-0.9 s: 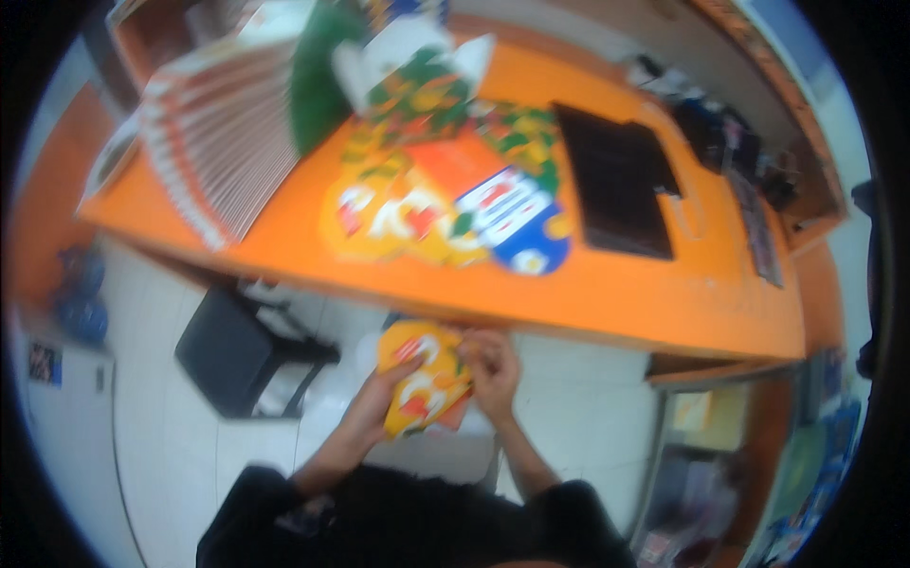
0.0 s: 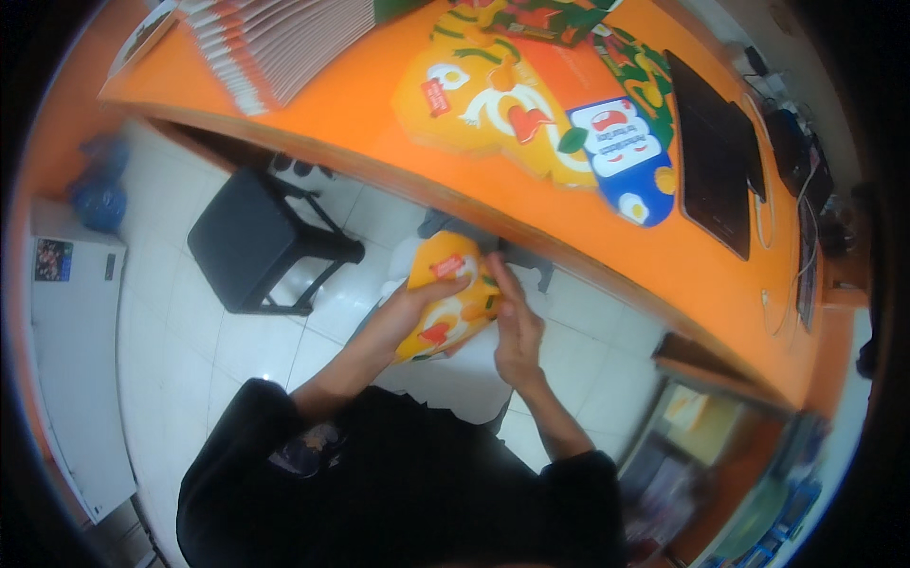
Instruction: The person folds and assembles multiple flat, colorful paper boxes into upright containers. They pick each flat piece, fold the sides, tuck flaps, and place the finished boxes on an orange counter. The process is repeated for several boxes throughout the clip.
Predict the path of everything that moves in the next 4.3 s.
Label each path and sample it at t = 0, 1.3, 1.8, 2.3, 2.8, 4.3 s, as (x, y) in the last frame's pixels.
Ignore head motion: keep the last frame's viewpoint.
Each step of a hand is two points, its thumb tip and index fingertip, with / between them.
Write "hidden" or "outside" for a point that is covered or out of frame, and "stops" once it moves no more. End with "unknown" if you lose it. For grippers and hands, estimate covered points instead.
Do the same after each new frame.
colorful printed paper box: (449, 298) (438, 299) (458, 306) (467, 326) (475, 335) (457, 276)
left hand: (462, 282)/(468, 277) (434, 279)/(449, 272) (474, 351)/(488, 296) (466, 345)/(486, 312) (483, 321)/(479, 298) (466, 300)/(466, 270)
right hand: (501, 303)/(500, 260) (447, 337)/(453, 298) (483, 304)/(502, 268) (481, 322)/(483, 299) (505, 311)/(504, 298) (480, 315)/(488, 306)

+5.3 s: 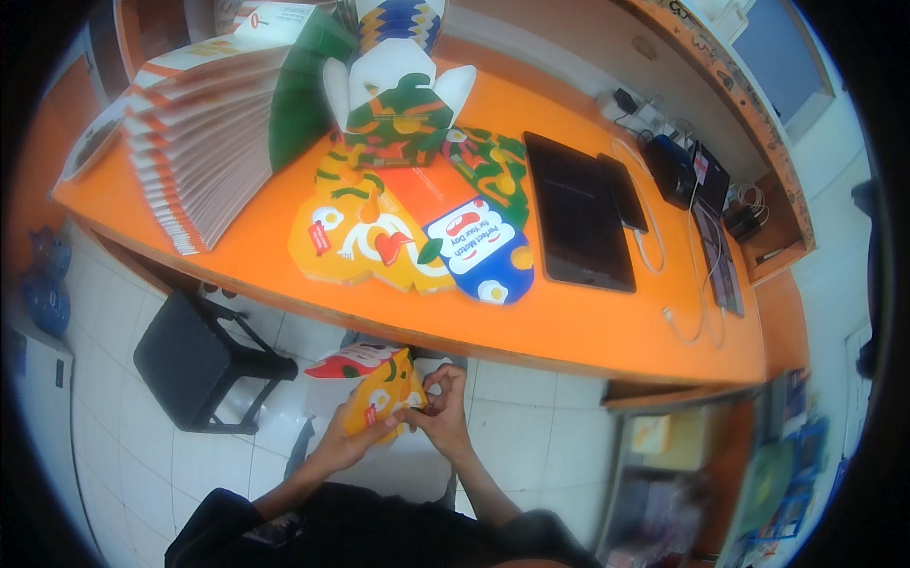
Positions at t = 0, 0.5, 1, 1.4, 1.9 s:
colorful printed paper box: (375, 390) (395, 406) (414, 407) (394, 395) (342, 391)
left hand: (392, 417)/(390, 390) (392, 384)/(401, 385) (411, 463)/(350, 388) (371, 447)/(331, 355) (265, 390)/(298, 306)
right hand: (394, 414)/(432, 379) (405, 451)/(424, 379) (437, 436)/(436, 402) (409, 458)/(464, 363) (413, 442)/(414, 419)

